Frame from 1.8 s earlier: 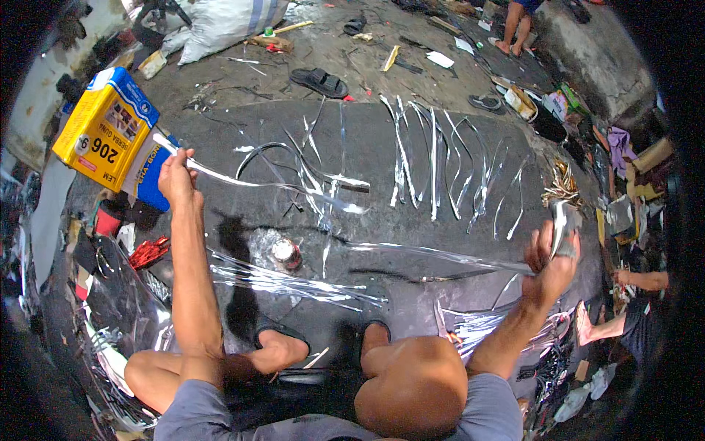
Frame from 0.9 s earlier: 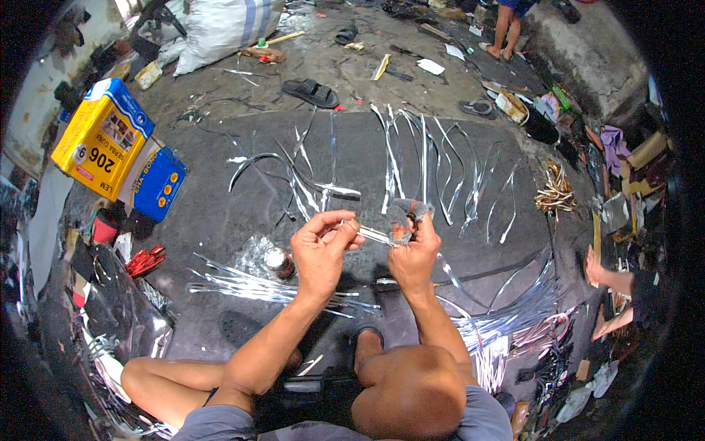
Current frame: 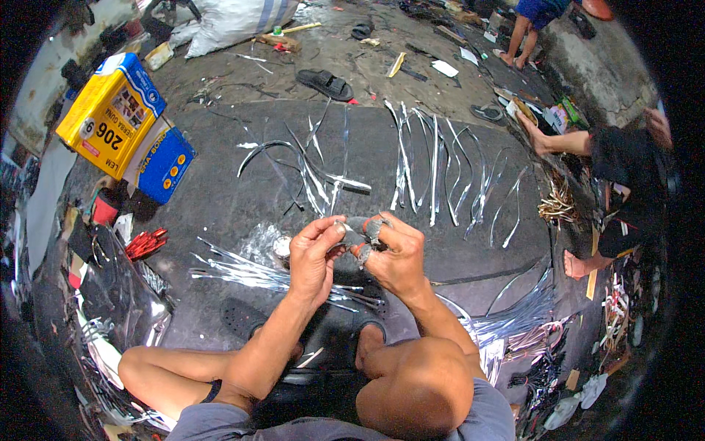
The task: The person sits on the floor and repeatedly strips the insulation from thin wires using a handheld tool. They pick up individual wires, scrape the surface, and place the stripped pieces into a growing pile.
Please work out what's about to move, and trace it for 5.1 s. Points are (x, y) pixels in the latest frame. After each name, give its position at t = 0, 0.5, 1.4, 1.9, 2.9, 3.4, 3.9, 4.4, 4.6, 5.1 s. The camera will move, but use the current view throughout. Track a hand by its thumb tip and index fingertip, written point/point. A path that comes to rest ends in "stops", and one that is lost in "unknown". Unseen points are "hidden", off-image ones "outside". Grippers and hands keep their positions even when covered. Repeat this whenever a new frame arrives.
thin silver strip: (380, 248) (318, 272) hidden hidden hidden hidden hidden hidden hidden hidden
thin silver strip: (454, 305) (454, 305) (442, 299) (432, 302) (373, 279) (287, 280) hidden hidden hidden hidden
thin silver strip: (332, 178) (332, 178) (332, 178) (332, 178) (332, 178) (332, 178) (332, 178) (334, 179) (310, 112) (437, 155)
left hand: (339, 228)/(340, 222) (242, 221)/(243, 221) (246, 251)/(226, 243) (373, 269)/(370, 264) (333, 259)/(334, 254) (207, 231)/(208, 235) (210, 212)/(198, 213) (325, 178)/(324, 179) (308, 107)/(306, 108) (456, 198)/(450, 176)
right hand: (356, 248)/(367, 232) (348, 295)/(349, 283) (405, 289)/(413, 272) (393, 292)/(391, 277) (347, 276)/(351, 263) (360, 311)/(359, 302) (370, 329)/(375, 319) (393, 313)/(395, 301) (399, 316)/(403, 308) (465, 202)/(466, 186)

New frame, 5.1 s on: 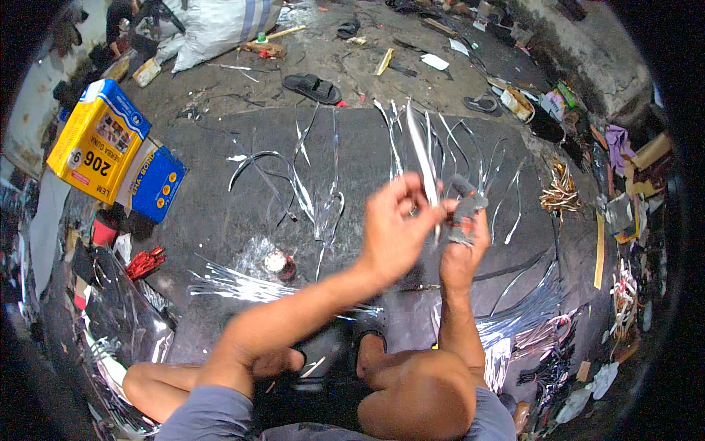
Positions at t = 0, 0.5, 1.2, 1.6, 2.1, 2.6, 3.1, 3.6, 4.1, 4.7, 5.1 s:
thin silver strip: (422, 160) (389, 283) (341, 273) (317, 281) (286, 295) hidden hidden hidden hidden hidden hidden
thin silver strip: (337, 220) (337, 220) (337, 220) (337, 220) (337, 220) (337, 220) (351, 232) (375, 226) (474, 273) (425, 292) (389, 293)
left hand: (445, 207)/(437, 182) (350, 262)/(349, 255) (319, 261)/(320, 255) (296, 262)/(296, 261) (195, 260)/(196, 264) (184, 269)/(183, 285) (302, 192)/(305, 180) (322, 221)/(334, 210) (333, 216)/(332, 213) (381, 292)/(383, 294) (353, 275)/(351, 271)
right hand: (457, 208)/(458, 189) (405, 274)/(409, 259) (333, 284)/(338, 262) (329, 298)/(331, 283) (363, 330)/(367, 323) (382, 277)/(389, 275) (360, 207)/(357, 209) (406, 232)/(411, 218) (498, 270)/(505, 244) (456, 290)/(456, 264) (421, 290)/(426, 267)

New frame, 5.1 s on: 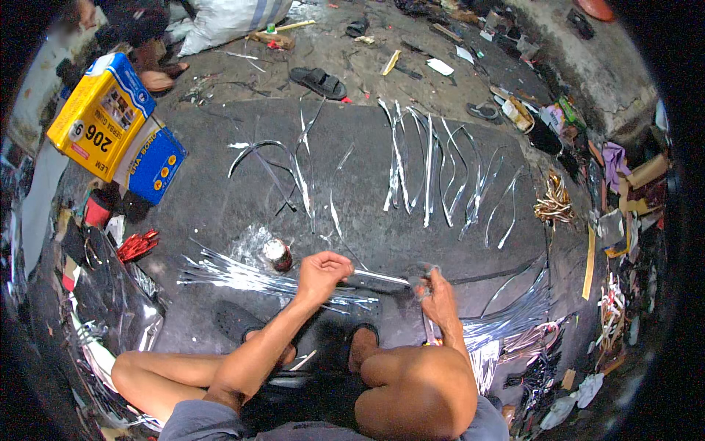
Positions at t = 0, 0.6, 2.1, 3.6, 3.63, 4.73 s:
thin silver strip: (397, 281) (359, 267) hidden hidden hidden hidden
thin silver strip: (337, 226) (337, 226) (343, 242) (308, 273) (308, 278) hidden
left hand: (352, 268)/(350, 264) (340, 253)/(338, 247) (355, 268)/(362, 258) (270, 242)/(271, 243) (253, 238)/(254, 241) (294, 157)/(288, 152)
right hand: (416, 287)/(422, 264) (349, 276)/(357, 258) (381, 307)/(385, 299) (343, 302)/(345, 290) (344, 306)/(346, 294) (390, 320)/(397, 314)

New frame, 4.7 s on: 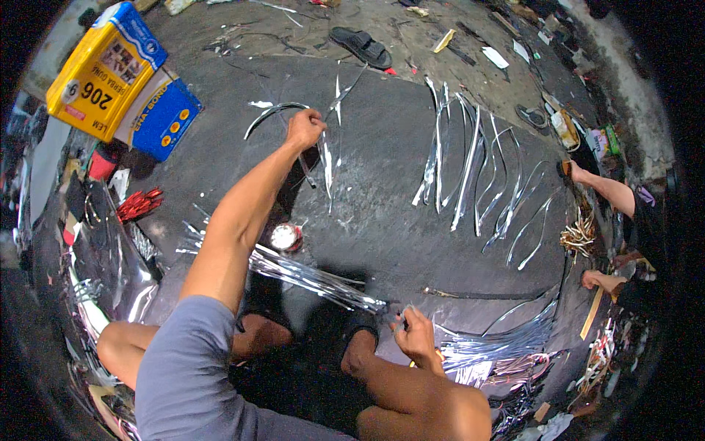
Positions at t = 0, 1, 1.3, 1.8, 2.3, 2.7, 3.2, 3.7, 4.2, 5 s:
thin silver strip: hidden hidden hidden hidden (382, 205) (354, 229) stops
thin silver strip: hidden hidden hidden hidden hidden hidden (441, 264) (479, 266) (405, 333) (405, 333)
thin silver strip: hidden hidden hidden hidden hidden hidden hidden hidden (384, 177) (333, 69)
curved silver strip: (297, 106) (373, 161) (378, 173) (388, 173) (492, 214) (557, 225) (480, 172) (339, 123) (355, 129) (306, 48)
left hand: (322, 126)/(317, 119) (373, 187)/(374, 183) (375, 197)/(377, 193) (372, 175)/(370, 175) (281, 121)/(288, 122) (225, 82)/(216, 99) (432, 252)/(443, 232) (322, 93)/(314, 98) (378, 108)/(375, 115) (325, 18)/(323, 33)
right hand: (395, 326)/(403, 321) (403, 163)/(400, 163) (398, 174)/(398, 174) (411, 177)/(420, 169) (504, 242)/(513, 227) (527, 264)/(527, 256) (464, 198)/(462, 187) (537, 262)/(534, 253) (463, 293)/(474, 280) (544, 266)/(534, 262)

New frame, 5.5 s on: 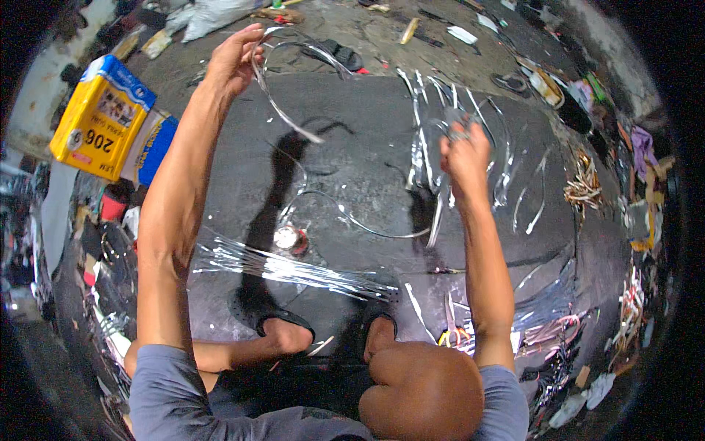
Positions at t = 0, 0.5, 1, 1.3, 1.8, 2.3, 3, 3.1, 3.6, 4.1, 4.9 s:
thin silver strip: (420, 312) (420, 312) (420, 312) (420, 312) (420, 312) (420, 312) (420, 312) (420, 312) (420, 312) (415, 305) (407, 295)
thin silver strip: (441, 198) (393, 185) (341, 171) stops
thin silver strip: (281, 110) (311, 143) (453, 164) (505, 223) (485, 260) (459, 283) (418, 256) (418, 256) (362, 259) (310, 282) hidden
curved silver strip: (275, 33) (322, 32) (263, 14) (274, 54) (346, 140) stops
left hand: (261, 32)/(263, 26) (287, 40)/(305, 25) (236, 37)/(239, 27) (268, 33)/(272, 32) (448, 158)/(443, 132) (408, 290)/(412, 281) (405, 243)/(403, 239) (402, 244)/(401, 240) (328, 230)/(327, 226) (198, 228)/(199, 232) (381, 291)/(376, 272)
right hand: (451, 127)/(453, 121) (345, 95)/(334, 95) (466, 160)/(462, 166) (531, 236)/(521, 242) (511, 272)/(516, 257) (492, 280)/(501, 266) (414, 264)/(421, 253) (412, 264)/(419, 253) (371, 278)/(378, 266) (399, 323)/(400, 314) (410, 304)/(421, 291)

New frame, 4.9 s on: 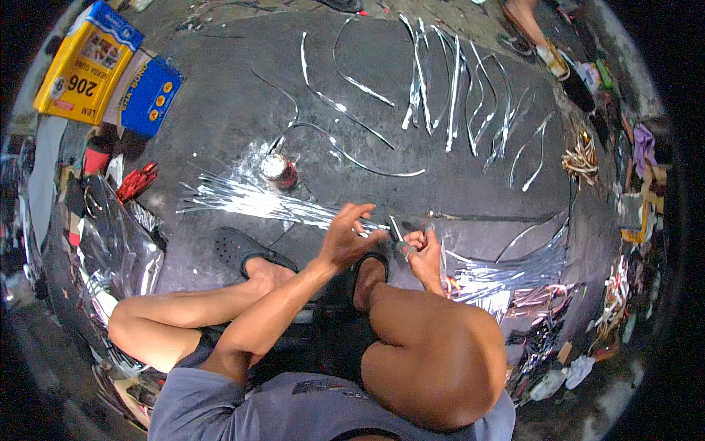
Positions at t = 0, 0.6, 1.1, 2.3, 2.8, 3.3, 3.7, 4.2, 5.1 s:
thin silver strip: (400, 237) (379, 203) (364, 195) hidden hidden hidden hidden hidden hidden
thin silver strip: (335, 105) (335, 105) (335, 105) (335, 105) (334, 109) (364, 144) (355, 147) (301, 185) hidden
left hand: (373, 228)/(369, 208) (360, 181)/(360, 177) (341, 174)/(341, 171) (220, 118)/(202, 115) (392, 151)/(394, 145) (378, 146)/(374, 139) (344, 149)/(344, 143) (211, 133)/(214, 136) (261, 115)/(246, 117)
right hand: (402, 248)/(413, 234) (367, 208)/(372, 189) (352, 199)/(360, 184) (390, 254)/(393, 247) (420, 203)/(428, 191) (385, 172)/(394, 156) (358, 170)/(373, 157) (360, 229)/(359, 211) (393, 234)/(396, 224)

